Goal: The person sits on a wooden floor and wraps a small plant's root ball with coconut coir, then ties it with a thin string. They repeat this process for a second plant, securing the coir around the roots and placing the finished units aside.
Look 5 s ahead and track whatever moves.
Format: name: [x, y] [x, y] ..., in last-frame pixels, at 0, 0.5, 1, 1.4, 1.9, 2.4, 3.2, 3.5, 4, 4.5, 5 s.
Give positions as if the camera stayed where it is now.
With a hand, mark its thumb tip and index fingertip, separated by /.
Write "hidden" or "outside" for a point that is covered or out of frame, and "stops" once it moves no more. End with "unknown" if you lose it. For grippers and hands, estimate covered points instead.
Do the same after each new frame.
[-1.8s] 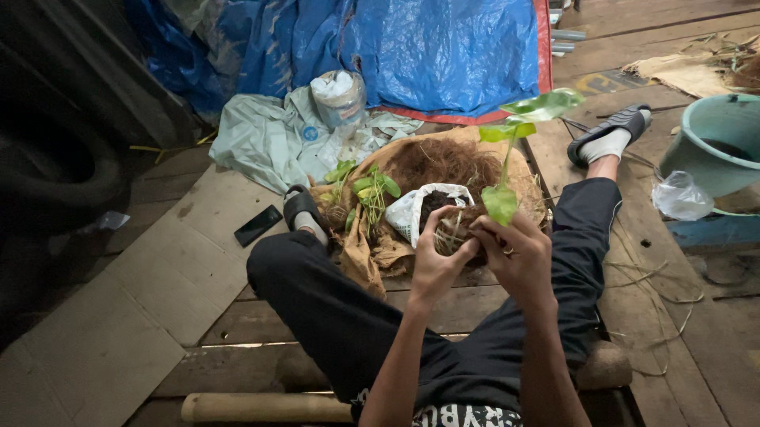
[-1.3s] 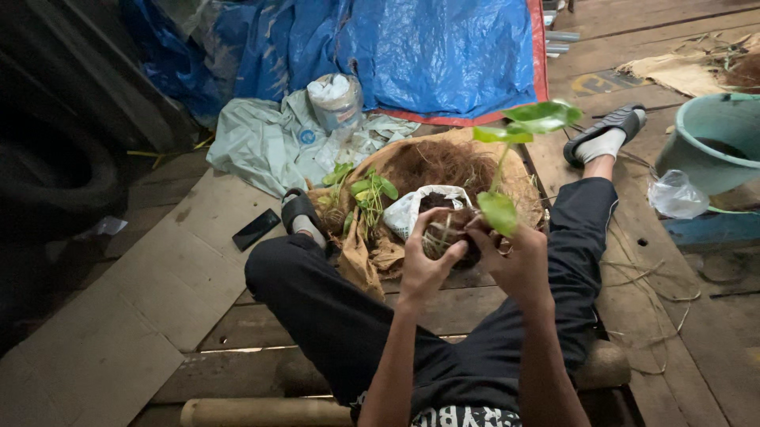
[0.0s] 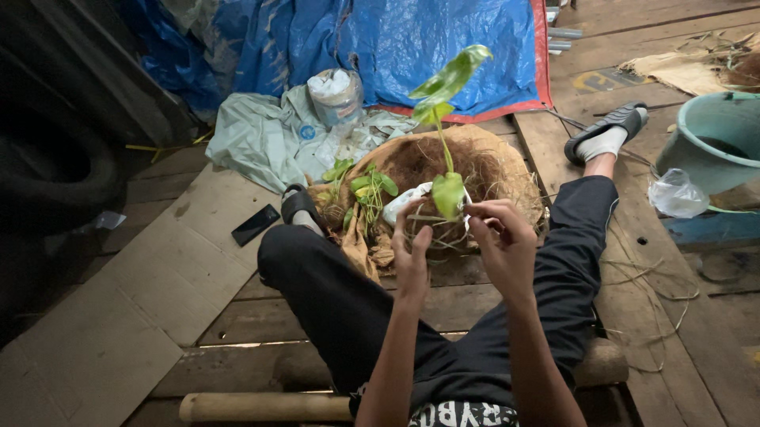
plant with string-tied coir root ball: [442, 225] [451, 225] [433, 226] [443, 227] [456, 237] [466, 230] [463, 235] [479, 226] [520, 179] [451, 153] [385, 140]
left hand: [430, 228]/[423, 201] [438, 226]/[434, 203] [432, 222]/[418, 204] [437, 224]/[431, 204] [434, 227]/[436, 206] [443, 221]/[452, 211] [452, 231]/[456, 213] [464, 227]/[467, 213] [498, 180]/[501, 183] [436, 171]/[458, 191] [412, 197]/[396, 198]
right hand: [471, 219]/[471, 205] [461, 233]/[460, 219] [451, 241]/[448, 232] [457, 243]/[460, 227] [480, 226]/[490, 208] [479, 224]/[482, 201] [484, 235]/[481, 238] [497, 229]/[489, 233] [513, 212]/[514, 193] [461, 208]/[467, 189] [409, 209]/[416, 194]

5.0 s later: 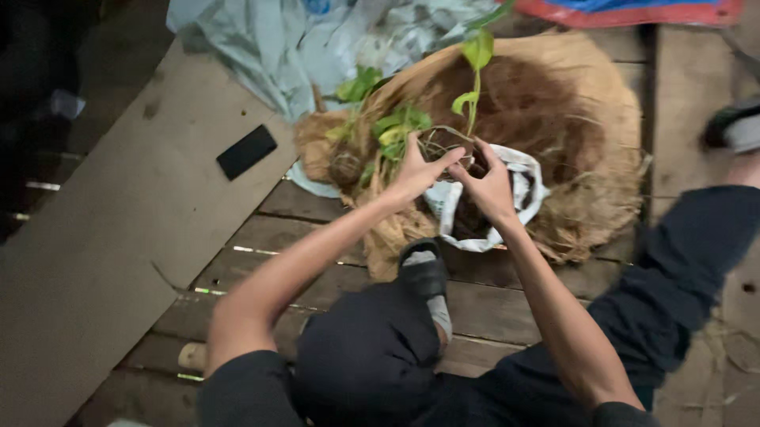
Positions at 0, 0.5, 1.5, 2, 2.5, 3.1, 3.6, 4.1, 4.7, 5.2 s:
plant with string-tied coir root ball: [444, 151] [332, 120] [309, 142] [327, 121] [327, 121] [327, 121] [327, 121] [280, 206] [285, 224] [307, 211]
bunch of leafy bare-root seedlings: [398, 135] [398, 135] [390, 143] [388, 136] [402, 125] [421, 132] [386, 136] [367, 144] [374, 142] [370, 138]
left hand: [458, 152]/[430, 133] [364, 158]/[347, 151] [315, 172]/[286, 166] [372, 186]/[367, 179] [413, 186]/[411, 182] [429, 195]/[428, 191] [395, 193]/[391, 185] [316, 224]/[290, 205] [268, 234]/[289, 234] [289, 215]/[305, 215]
right hand: [450, 169]/[463, 138] [376, 184]/[380, 158] [390, 196]/[405, 185] [393, 192]/[396, 188] [421, 188]/[421, 183] [432, 200]/[432, 189] [400, 196]/[400, 191] [370, 203]/[372, 202] stops

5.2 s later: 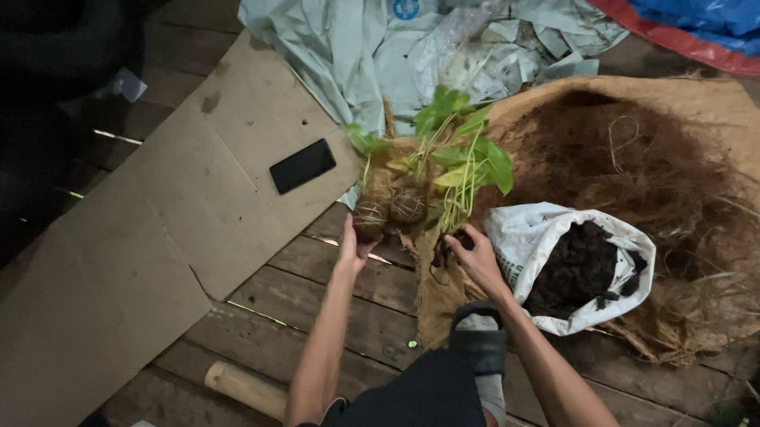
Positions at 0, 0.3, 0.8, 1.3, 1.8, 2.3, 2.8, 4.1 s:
bunch of leafy bare-root seedlings: [468, 178] [473, 176] [479, 186] [516, 197] [592, 219] [552, 197] [533, 202] [520, 207]
left hand: [350, 213]/[365, 213] [351, 209]/[349, 207] [482, 252]/[477, 233] [531, 265]/[532, 257] [588, 297]/[588, 280] [561, 272]/[564, 261] [552, 276]/[554, 262] [540, 285]/[542, 269]
right hand: [448, 237]/[449, 234] [453, 232]/[455, 232] [480, 252]/[482, 242] [572, 272]/[591, 245] [564, 283]/[576, 250] [565, 272]/[563, 253] [587, 246]/[590, 235] [588, 240]/[591, 231]

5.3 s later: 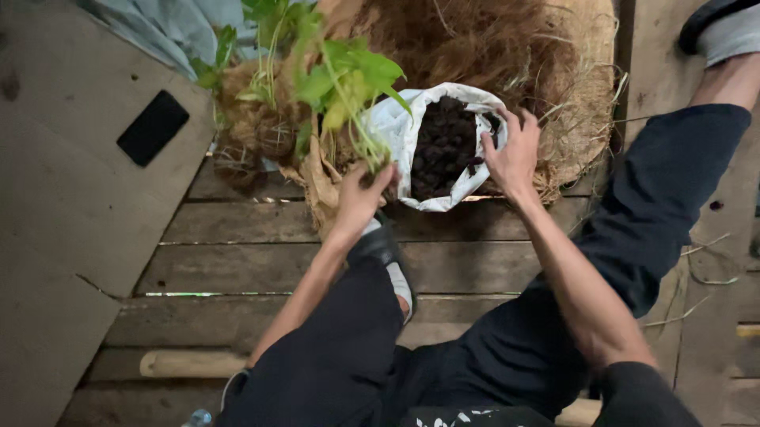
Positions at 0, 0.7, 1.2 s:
bunch of leafy bare-root seedlings: [354, 107] [321, 108] [374, 104]
white bag of soil: [437, 145] [430, 156] [428, 161]
left hand: [389, 171]/[389, 164] [362, 161]/[357, 158] [385, 159]/[376, 147]
right hand: [483, 135]/[501, 111] [507, 159]/[502, 161] [469, 144]/[481, 132]

